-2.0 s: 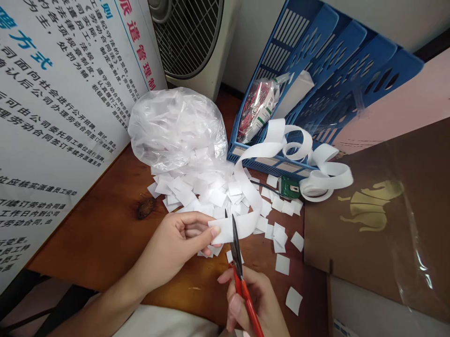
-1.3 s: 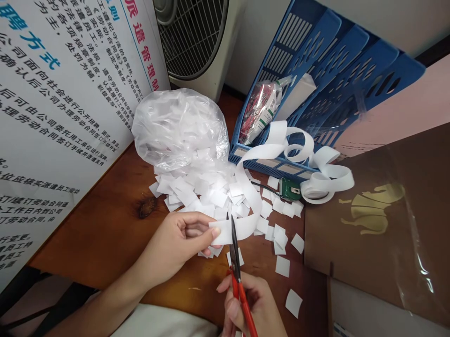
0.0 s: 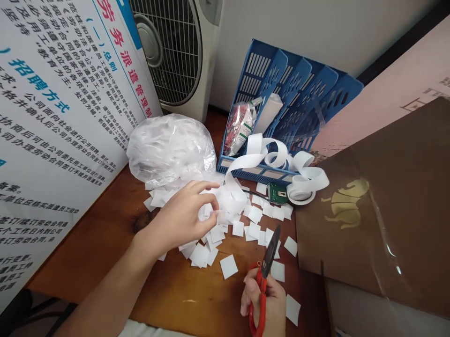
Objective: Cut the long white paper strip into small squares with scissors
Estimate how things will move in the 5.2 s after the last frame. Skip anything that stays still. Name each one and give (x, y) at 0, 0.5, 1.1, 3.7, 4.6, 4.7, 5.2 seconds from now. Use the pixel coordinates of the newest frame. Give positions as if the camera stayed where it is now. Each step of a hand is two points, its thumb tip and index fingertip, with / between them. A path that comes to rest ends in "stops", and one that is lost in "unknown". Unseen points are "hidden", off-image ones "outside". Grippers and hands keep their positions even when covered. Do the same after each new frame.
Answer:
red-handled scissors: (262, 279) (260, 247) (261, 246) (232, 279) (231, 280) (229, 281) (257, 278)
small white paper square: (207, 213) (214, 213) (220, 235) (211, 238) (208, 237) (208, 237) (203, 218)
left hand: (215, 212)/(216, 215) (224, 218)/(225, 220) (215, 237)/(212, 239) (214, 238)/(212, 235) (212, 238)/(210, 235) (213, 239)/(211, 235) (204, 218)/(205, 220)
right hand: (245, 274)/(245, 285) (241, 240)/(245, 253) (237, 233)/(245, 248) (222, 290)/(224, 303) (216, 293)/(225, 309) (215, 292)/(224, 311) (241, 283)/(238, 297)

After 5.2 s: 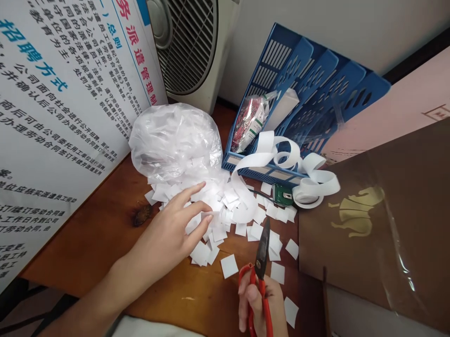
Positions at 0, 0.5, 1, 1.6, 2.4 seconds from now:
red-handled scissors: (259, 280) (267, 278) (265, 235) (269, 245) (266, 246)
small white paper square: (208, 216) (221, 218) (234, 220) (230, 233) (234, 230)
left hand: (210, 217)/(210, 219) (240, 210)/(238, 212) (244, 222)/(241, 228) (236, 233)/(230, 239) (238, 230)/(236, 238)
right hand: (243, 284)/(238, 297) (252, 282)/(246, 291) (255, 227)/(248, 235) (250, 233)/(253, 246) (239, 241)/(249, 236)

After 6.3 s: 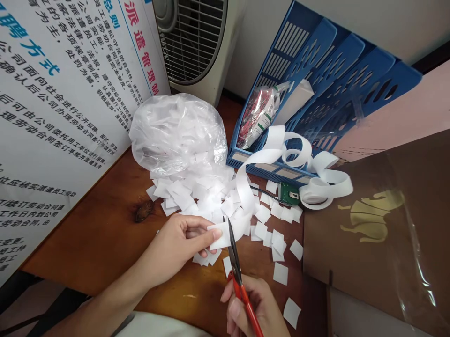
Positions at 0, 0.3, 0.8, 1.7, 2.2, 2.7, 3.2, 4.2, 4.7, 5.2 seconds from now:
red-handled scissors: hidden (236, 281) (263, 282) (279, 278) (277, 244) (266, 251) (278, 255) hidden hidden (237, 286)
small white paper square: (219, 236) (219, 236) (210, 210) (221, 229) (228, 243) (231, 236) (238, 238) (208, 229) (206, 228) (215, 238)
left hand: (222, 239)/(219, 242) (222, 239)/(218, 242) (217, 214)/(219, 210) (278, 197)/(275, 202) (231, 235)/(232, 245) (237, 232)/(235, 212) (242, 240)/(239, 239) (210, 229)/(207, 226) (205, 231)/(205, 223) (216, 240)/(215, 234)

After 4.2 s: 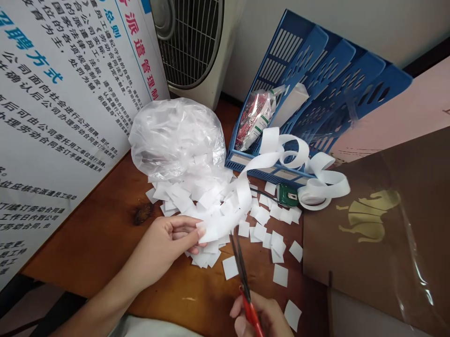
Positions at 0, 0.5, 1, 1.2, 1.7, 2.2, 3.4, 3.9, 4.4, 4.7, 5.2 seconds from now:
red-handled scissors: hidden hidden (237, 288) (237, 288) (236, 288) (237, 288) (234, 285) (239, 283) (281, 283) (282, 285) (274, 248)
long white paper strip: (260, 163) (260, 161) (261, 164) (261, 164) (260, 163) (260, 163) (261, 163) (262, 163) (262, 163) (263, 163) (272, 165)
small white paper square: (207, 230) (204, 230) (214, 240) (215, 240) (215, 241) (216, 240) (215, 240) (213, 231) (222, 235) (228, 238) (239, 243)
left hand: (208, 230)/(206, 227) (204, 233)/(204, 224) (214, 242)/(214, 235) (215, 240)/(215, 236) (216, 240)/(215, 236) (216, 240)/(218, 232) (215, 245)/(215, 234) (211, 230)/(211, 223) (253, 218)/(254, 220) (259, 205)/(260, 211) (251, 237)/(247, 246)

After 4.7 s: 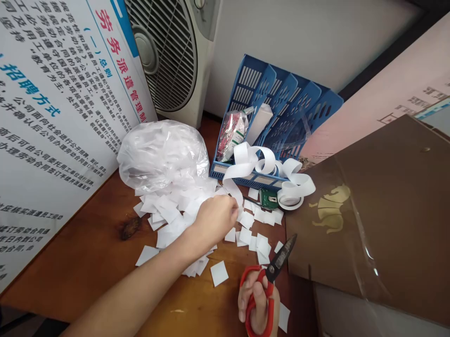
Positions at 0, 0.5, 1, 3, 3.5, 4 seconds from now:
red-handled scissors: (266, 283) (253, 246) (247, 255) hidden hidden (217, 284)
small white paper square: (209, 240) (218, 243) (213, 247) (196, 240) stops
left hand: (239, 209)/(242, 214) (228, 236)/(226, 244) (213, 245)/(208, 254) (196, 240)/(198, 235) stops
right hand: (254, 276)/(245, 287) (236, 240)/(234, 255) (226, 242)/(232, 253) unknown

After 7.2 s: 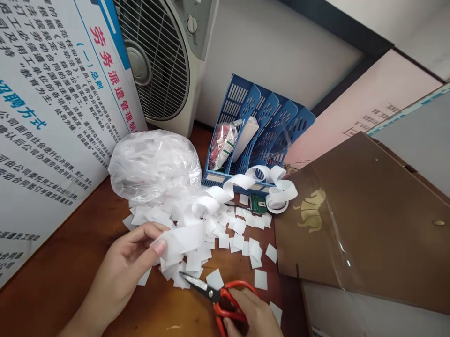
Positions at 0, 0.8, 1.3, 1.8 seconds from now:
red-handled scissors: (224, 299) (221, 309) stops
long white paper strip: (218, 195) (232, 203) (237, 211) (250, 229)
small white paper square: (166, 246) (186, 276) (178, 292) (172, 307)
left hand: (164, 238)/(159, 253) (193, 274)/(188, 269) (184, 287)/(181, 290) (182, 300)/(174, 307)
right hand: (232, 316)/(222, 296) (209, 262)/(210, 241) (245, 220)/(238, 218) (297, 174)/(290, 176)

